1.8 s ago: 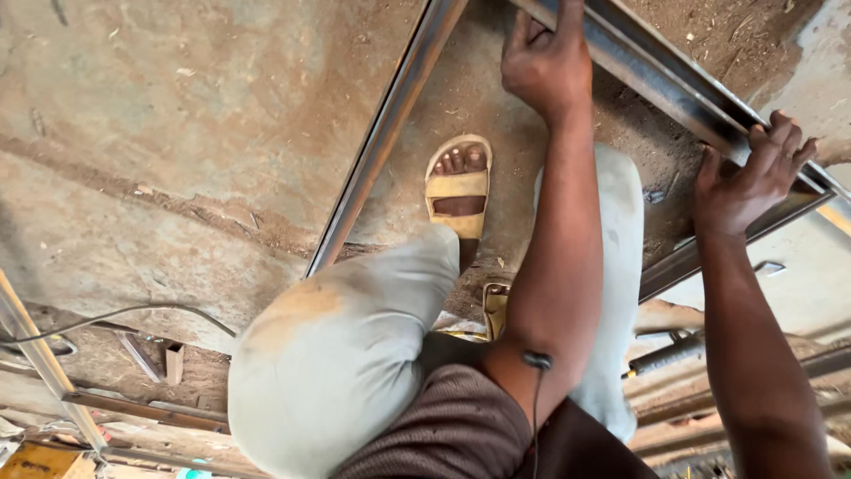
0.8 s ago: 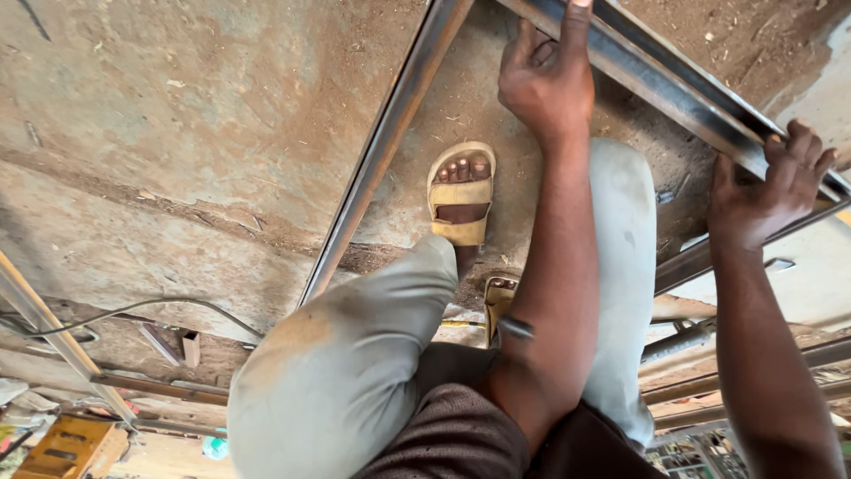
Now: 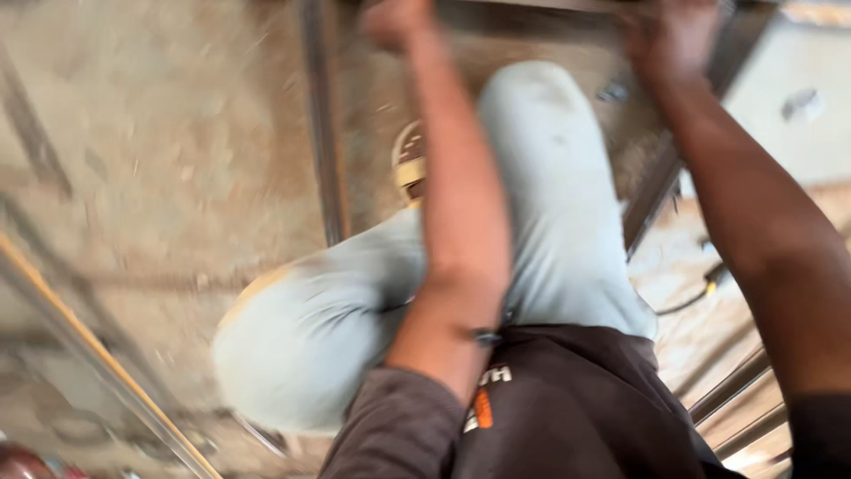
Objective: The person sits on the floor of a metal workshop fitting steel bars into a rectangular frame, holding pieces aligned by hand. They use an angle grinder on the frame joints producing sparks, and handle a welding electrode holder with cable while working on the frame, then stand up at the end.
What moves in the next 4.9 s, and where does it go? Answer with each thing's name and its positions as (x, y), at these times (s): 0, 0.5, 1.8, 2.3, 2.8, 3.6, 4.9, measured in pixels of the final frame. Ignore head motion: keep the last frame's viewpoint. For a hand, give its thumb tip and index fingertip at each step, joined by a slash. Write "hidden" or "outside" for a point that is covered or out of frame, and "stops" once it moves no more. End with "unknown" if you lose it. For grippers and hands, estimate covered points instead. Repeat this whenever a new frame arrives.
welding electrode holder with cable: (721, 274) (721, 274) (577, 22) (435, 56) (395, 23) (387, 8) (398, 3)
short steel angle bar: (532, 13) outside hidden hidden outside outside outside

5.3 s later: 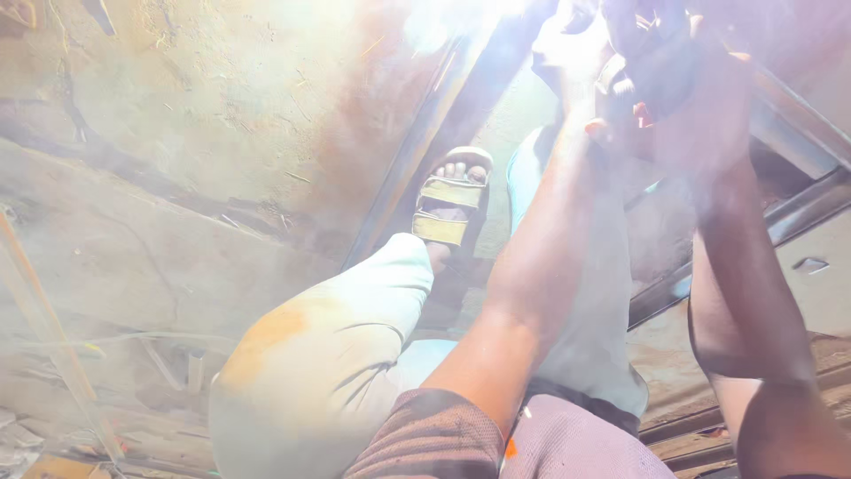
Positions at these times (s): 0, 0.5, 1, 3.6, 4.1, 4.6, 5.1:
welding electrode holder with cable: (652, 60) (655, 55) (650, 50) (732, 311) (721, 313) (743, 324) (750, 330)
short steel angle bar: (781, 133) (780, 129) (778, 130) hidden hidden outside (622, 57)
right hand: (595, 118)/(647, 45) (592, 122)/(647, 48) (601, 113)/(649, 47) (679, 286)/(732, 312) (679, 281)/(733, 309) (668, 281)/(716, 309) (686, 298)/(728, 324)

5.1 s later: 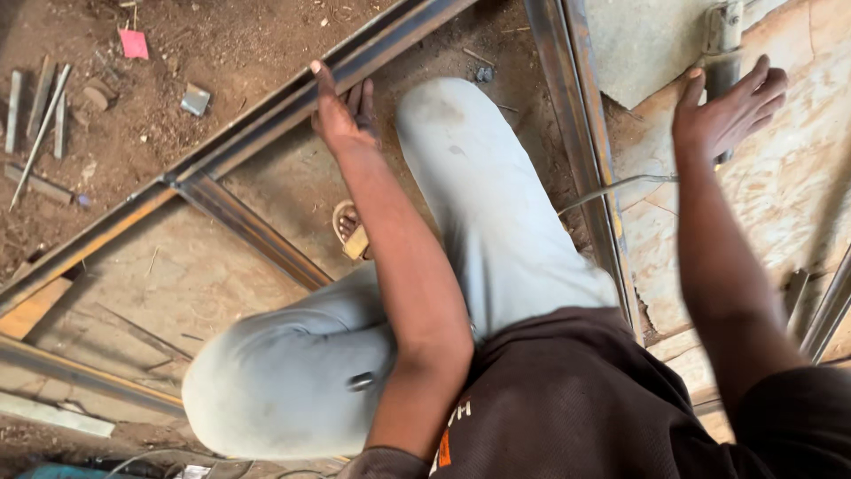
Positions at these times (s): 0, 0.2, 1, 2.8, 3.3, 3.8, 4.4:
short steel angle bar: (348, 73) (342, 84) (335, 86) (393, 69) (318, 94) (331, 90) (332, 91)
long dark steel bar: (572, 120) (572, 120) (570, 135) (573, 45) (578, 122) (571, 130) (569, 122)
left hand: (313, 62)/(335, 75) (312, 67)/(333, 81) (319, 72)/(306, 117) (404, 52)/(386, 66) (365, 53)/(351, 81) (349, 45)/(333, 92) (353, 48)/(336, 91)
right hand: (682, 78)/(757, 49) (604, 69)/(620, 44) (564, 72)/(559, 23) (595, 63)/(591, 43) (572, 67)/(566, 50) (559, 79)/(559, 58) (560, 78)/(560, 58)

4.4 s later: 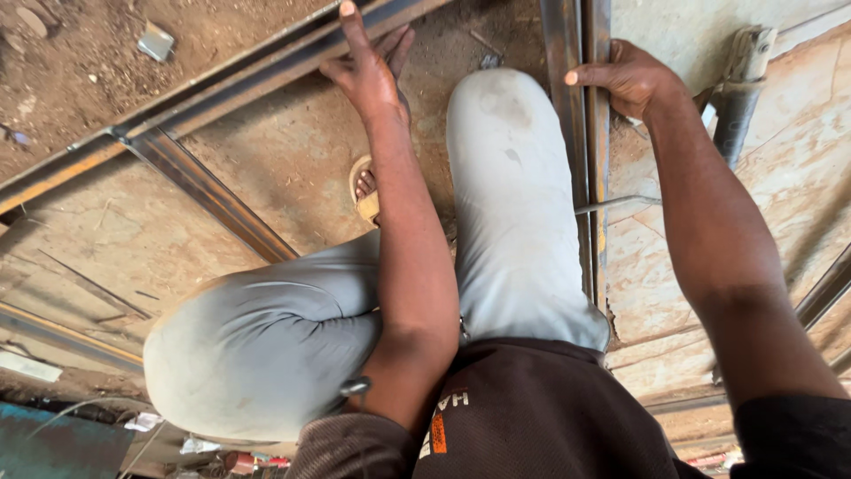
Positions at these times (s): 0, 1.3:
long dark steel bar: (572, 126) (569, 159)
left hand: (346, 9)/(325, 53) (566, 10)/(543, 8)

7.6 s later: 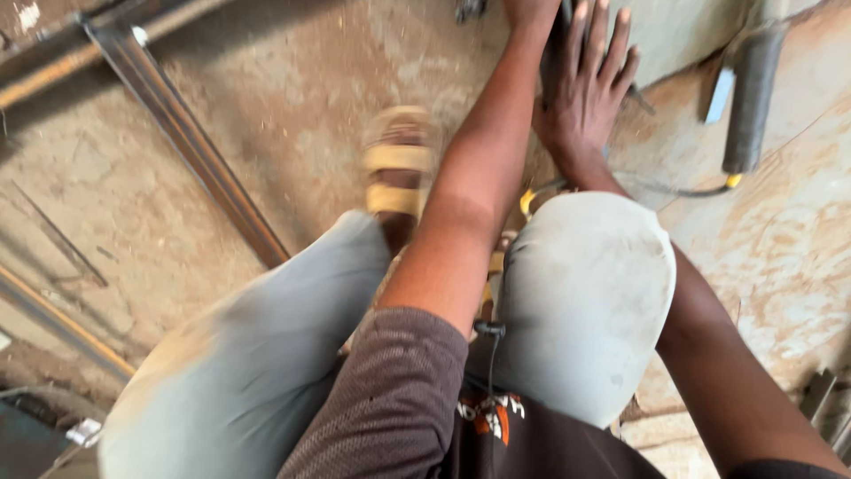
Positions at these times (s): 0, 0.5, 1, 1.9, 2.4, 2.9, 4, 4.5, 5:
welding electrode holder with cable: (755, 73) (755, 73) (755, 73) (830, 24) outside outside outside stops
long dark steel bar: (556, 60) (552, 63) (555, 85) (567, 108) (568, 121) (568, 135) stops
right hand: (543, 89)/(581, 10) (557, 87)/(576, 28) (537, 115)/(575, 35) (734, 58)/(835, 11) (597, 10)/outside (584, 22)/outside (572, 24)/outside (562, 20)/outside (563, 19)/outside

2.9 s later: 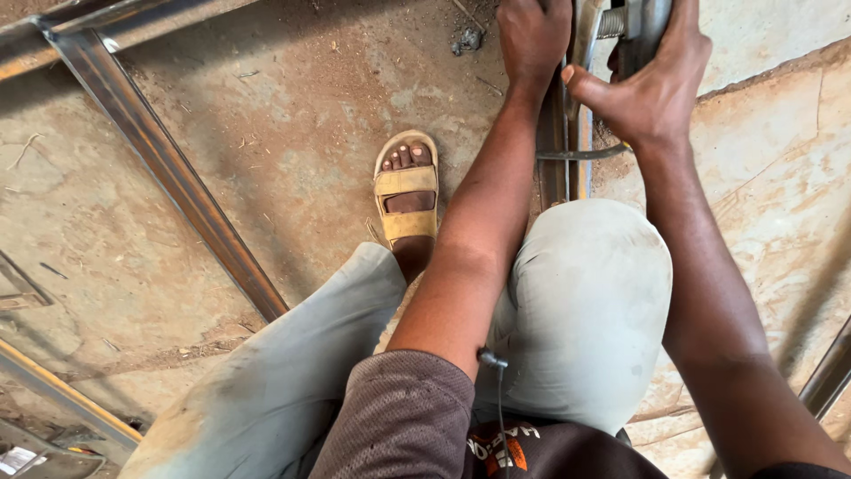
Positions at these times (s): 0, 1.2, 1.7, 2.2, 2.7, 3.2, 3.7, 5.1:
welding electrode holder with cable: (636, 29) (626, 29) (623, 26) (626, 27) (696, 38) (809, 124) (724, 121) (705, 131)
long dark steel bar: (553, 166) (551, 163) (553, 164) (554, 165) (552, 154) (553, 131) (551, 127) (526, 158)
right hand: (579, 69)/(649, 1) (567, 70)/outside (560, 67)/outside (561, 65)/outside (625, 75)/(745, 6) (709, 156)/(805, 129) (674, 142)/(739, 132) (657, 149)/(730, 133)

